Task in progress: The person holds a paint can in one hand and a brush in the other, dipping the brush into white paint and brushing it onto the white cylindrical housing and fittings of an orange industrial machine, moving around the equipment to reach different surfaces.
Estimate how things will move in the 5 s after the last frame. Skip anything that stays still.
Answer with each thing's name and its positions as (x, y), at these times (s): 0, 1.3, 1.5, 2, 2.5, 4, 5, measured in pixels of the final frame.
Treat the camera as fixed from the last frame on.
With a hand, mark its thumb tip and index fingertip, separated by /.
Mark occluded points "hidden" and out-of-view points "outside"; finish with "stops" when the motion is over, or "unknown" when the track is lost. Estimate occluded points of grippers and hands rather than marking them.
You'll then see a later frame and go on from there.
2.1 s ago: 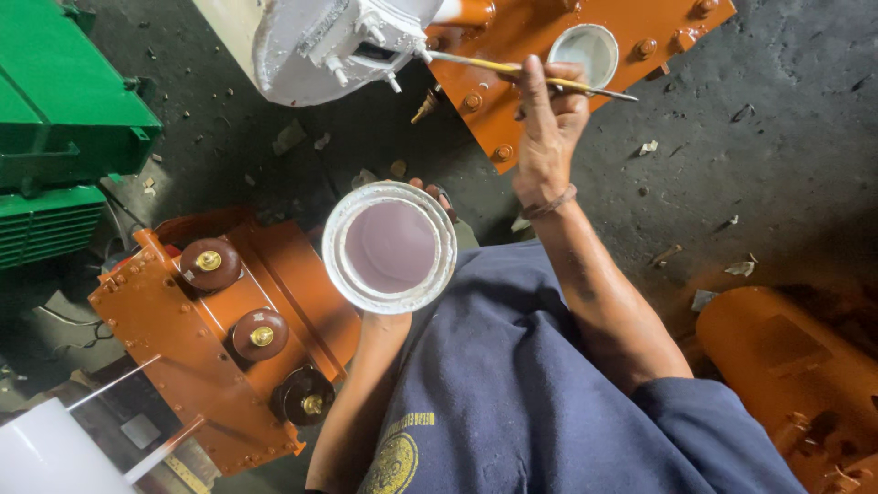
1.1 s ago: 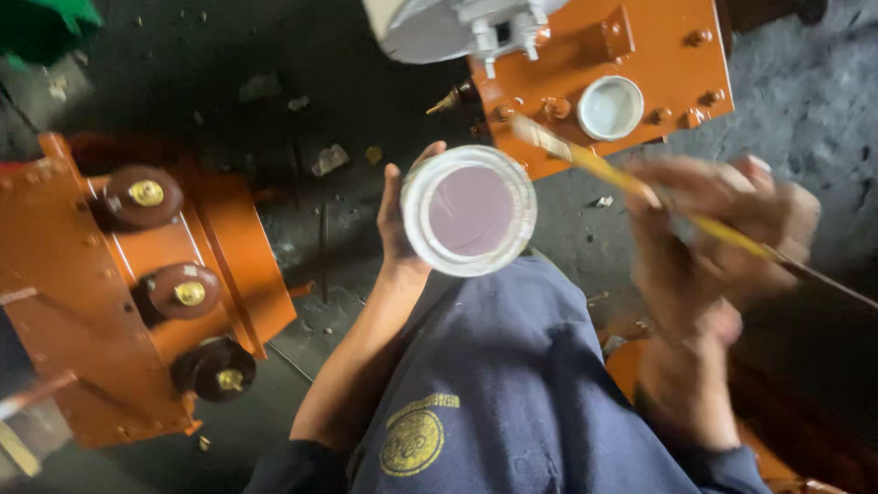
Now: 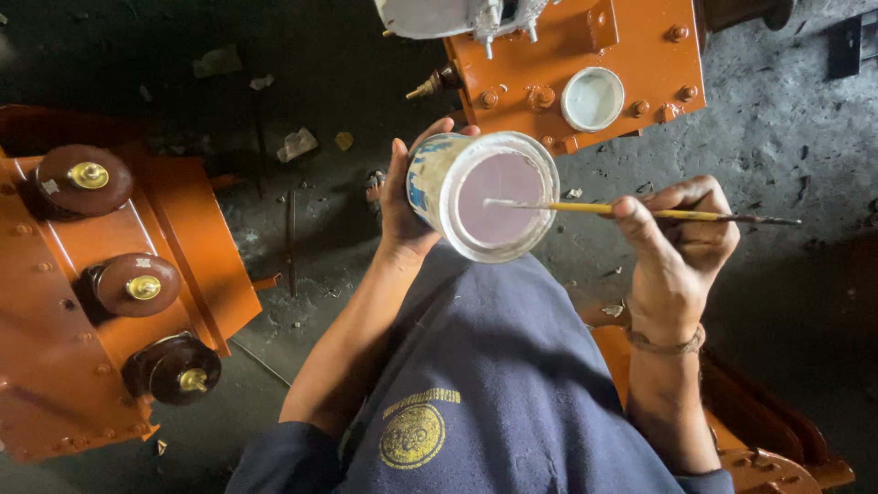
open paint can: (484, 195) (440, 207) (439, 216) (433, 209) (421, 205) (297, 157) (315, 181)
thin yellow-handled paintbrush: (639, 213) (669, 141) (682, 152) (652, 136) (640, 111) (539, 149) (585, 177)
left hand: (392, 131)/(453, 111) (349, 165)/(415, 154) (348, 171)/(413, 159) (343, 164)/(408, 150) (334, 159)/(400, 143) (226, 71)/(292, 86) (268, 91)/(340, 106)
right hand: (615, 201)/(645, 217) (635, 84)/(686, 101) (632, 98)/(680, 116) (645, 78)/(682, 101) (646, 44)/(675, 72) (569, 128)/(563, 135) (579, 156)/(605, 184)

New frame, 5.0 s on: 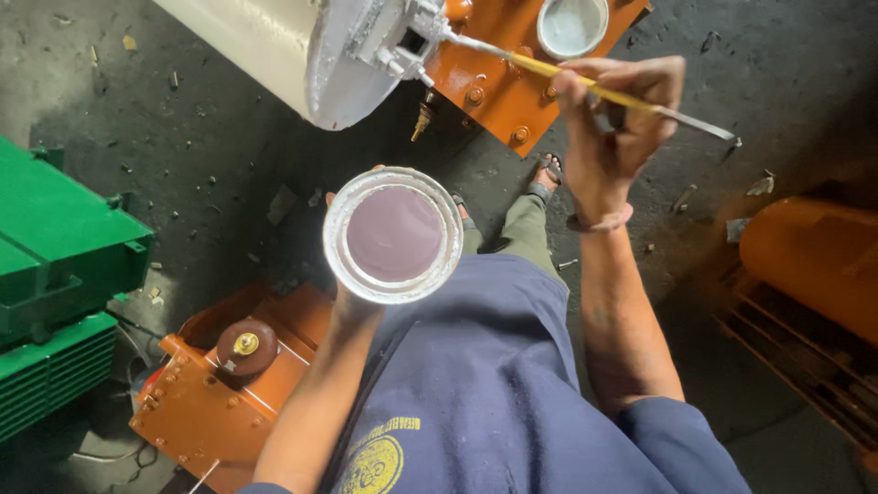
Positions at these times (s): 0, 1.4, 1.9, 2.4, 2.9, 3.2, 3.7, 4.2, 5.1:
open paint can: (392, 235) (433, 234) (444, 207) (475, 178) (494, 146) (498, 127) (493, 110) (480, 93) (475, 57)
thin yellow-handled paintbrush: (590, 86) (563, 31) outside outside outside outside outside outside outside
left hand: (328, 197)/(376, 173) (379, 187)/(415, 144) (390, 164)/(423, 118) (409, 147)/(444, 96) (412, 121)/(454, 66) (411, 111)/(456, 55) (404, 96)/(448, 41) (397, 86)/(438, 36) (395, 34)/outside
right hand: (572, 75)/(613, 79) (547, 31)/(584, 21) outside outside outside outside outside outside outside

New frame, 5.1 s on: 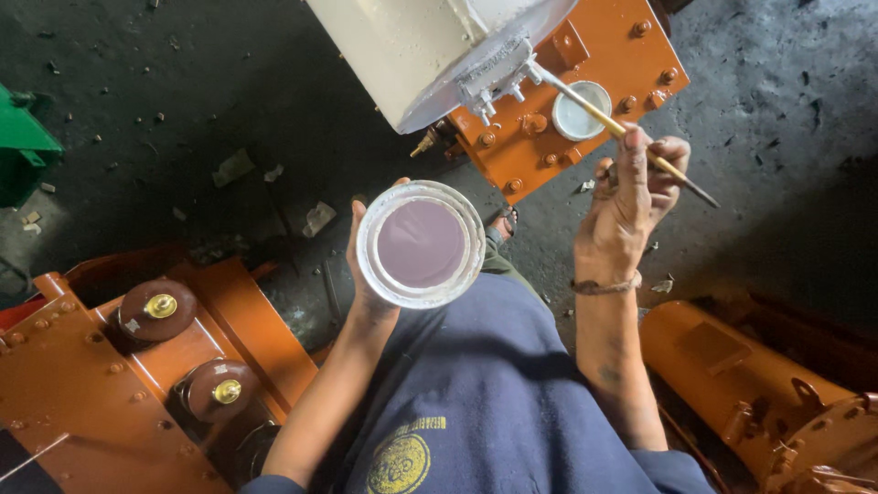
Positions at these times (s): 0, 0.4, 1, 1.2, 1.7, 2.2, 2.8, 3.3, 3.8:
open paint can: (420, 244) (429, 236) (443, 230) (442, 228) (441, 227) (442, 228) (435, 223) (441, 212) (454, 200)
thin yellow-handled paintbrush: (621, 134) (666, 172) (691, 149) (702, 146) (686, 170) (682, 177) (638, 162) (628, 138) (655, 164)
left hand: (356, 204)/(409, 185) (364, 196)/(417, 178) (382, 189)/(435, 173) (383, 189)/(435, 172) (383, 186)/(434, 172) (389, 184)/(440, 171) (388, 179)/(438, 168) (395, 165)/(444, 155) (408, 145)/(462, 138)
right hand: (643, 134)/(661, 148) (662, 165)/(695, 186) (693, 144)/(724, 165) (702, 142)/(731, 164) (682, 159)/(714, 176) (662, 160)/(697, 182) (626, 134)/(658, 156) (631, 94)/(651, 113) (675, 153)/(678, 161)

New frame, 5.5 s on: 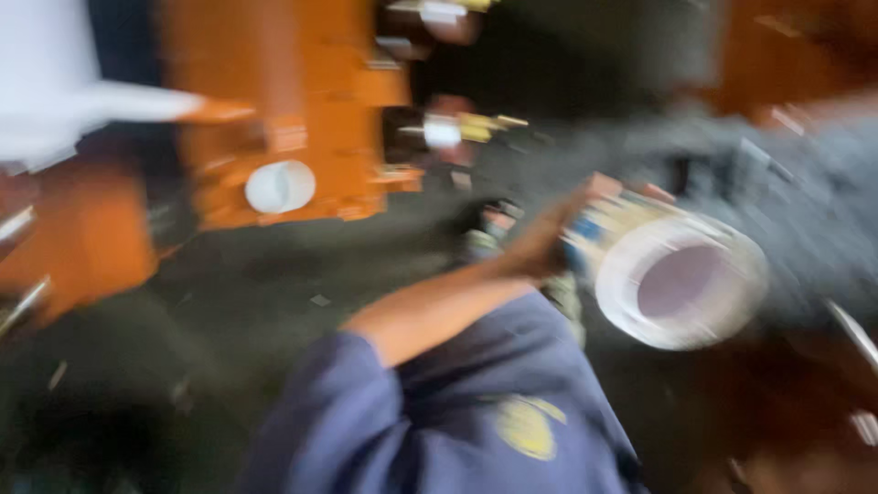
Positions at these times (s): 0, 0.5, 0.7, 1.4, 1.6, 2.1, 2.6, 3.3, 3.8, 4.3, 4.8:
open paint can: (668, 269) (768, 320) (814, 330) (786, 257) (793, 235) (854, 133) (803, 89) (769, 125) (769, 136) (760, 135) (741, 134)
thin yellow-handled paintbrush: (857, 336) outside outside outside outside outside outside outside outside outside outside
left hand: (606, 191)/(643, 208) (723, 222)/(784, 236) (767, 230)/(821, 240) (733, 156)/(802, 164) (736, 136)/(805, 141) (775, 47)/(848, 40) (719, 29)/(793, 15) (686, 77)/(747, 57) (685, 88)/(748, 64) (679, 85)/(744, 61) (666, 87)/(724, 69)
right hand: outside (859, 385)/outside outside outside outside outside outside outside outside outside outside

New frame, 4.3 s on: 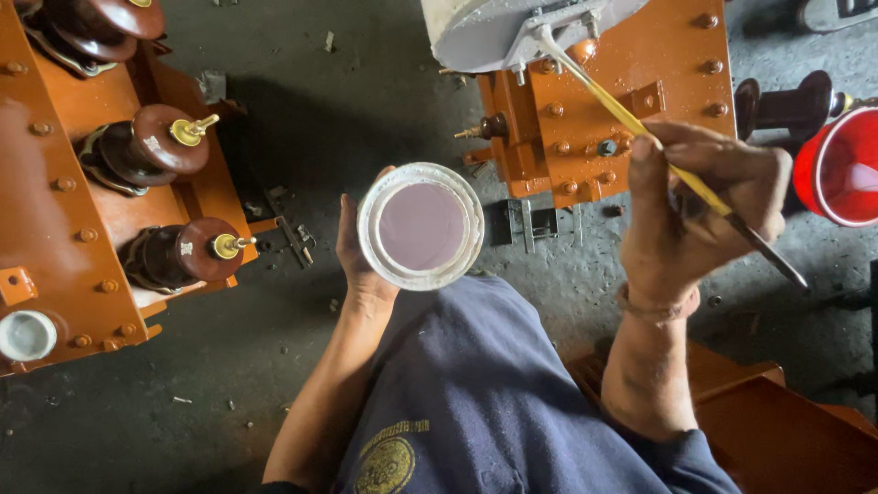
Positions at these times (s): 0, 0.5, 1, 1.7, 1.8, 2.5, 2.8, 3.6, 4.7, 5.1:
open paint can: (420, 226) (413, 225) (400, 229) (403, 223) (411, 224) (419, 222) (419, 223) (412, 225) stops
thin yellow-handled paintbrush: (674, 161) (670, 152) (625, 122) (628, 118) (651, 119) (704, 130) (688, 145) (647, 119) (625, 121) (640, 105)
left hand: (342, 197)/(391, 172) (337, 197)/(385, 176) (327, 202)/(371, 186) (334, 199)/(378, 185) (339, 198)/(384, 185) (349, 197)/(392, 185) (347, 198)/(390, 187) (341, 197)/(386, 184) stops
right hand: (658, 138)/(699, 145) (656, 135)/(687, 141) (646, 131)/(649, 145) (650, 123)/(661, 139) (673, 125)/(686, 138) (693, 114)/(717, 126) (673, 123)/(703, 141) (665, 122)/(666, 136) (651, 128)/(649, 142) (664, 117)/(663, 128)

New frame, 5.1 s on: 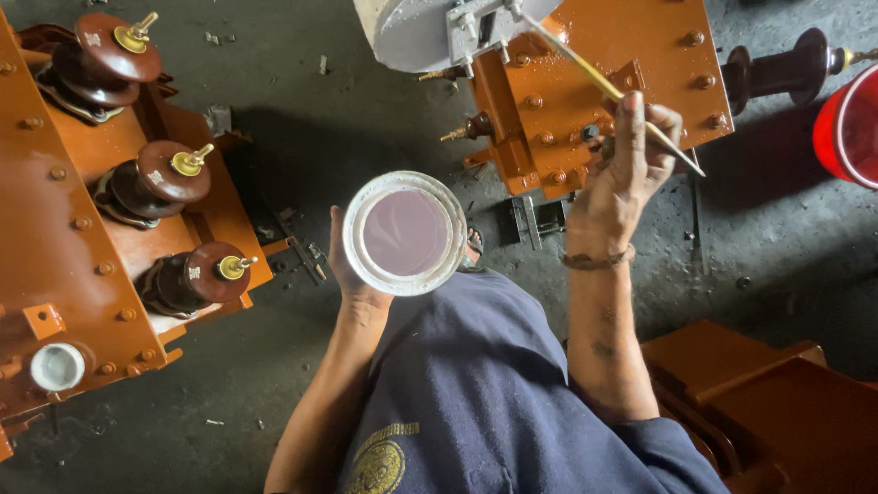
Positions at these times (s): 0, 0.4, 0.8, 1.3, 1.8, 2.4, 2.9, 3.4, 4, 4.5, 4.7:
open paint can: (405, 233) (403, 234) (418, 247) (429, 256) (439, 254) (469, 264) (450, 250) (434, 236) (435, 253) stops
thin yellow-handled paintbrush: (613, 95) (614, 91) (625, 146) (639, 151) (648, 149) (513, 306) (613, 274) (683, 199) (650, 121) (642, 132) (642, 130)
left hand: (332, 213)/(376, 197) (332, 213)/(375, 196) (345, 226)/(389, 210) (356, 236)/(398, 218) (361, 234)/(407, 206) (379, 228)/(428, 199) (360, 225)/(406, 196) (356, 224)/(400, 203) (357, 238)/(401, 206) stops
right hand: (638, 104)/(640, 114) (637, 97)/(639, 112) (620, 141)/(641, 156) (634, 142)/(658, 153) (641, 141)/(665, 151) (483, 295)/(478, 288) (584, 275)/(621, 275) (675, 192)/(706, 199) (635, 103)/(649, 116) (621, 113)/(636, 119) (626, 111)/(644, 117)

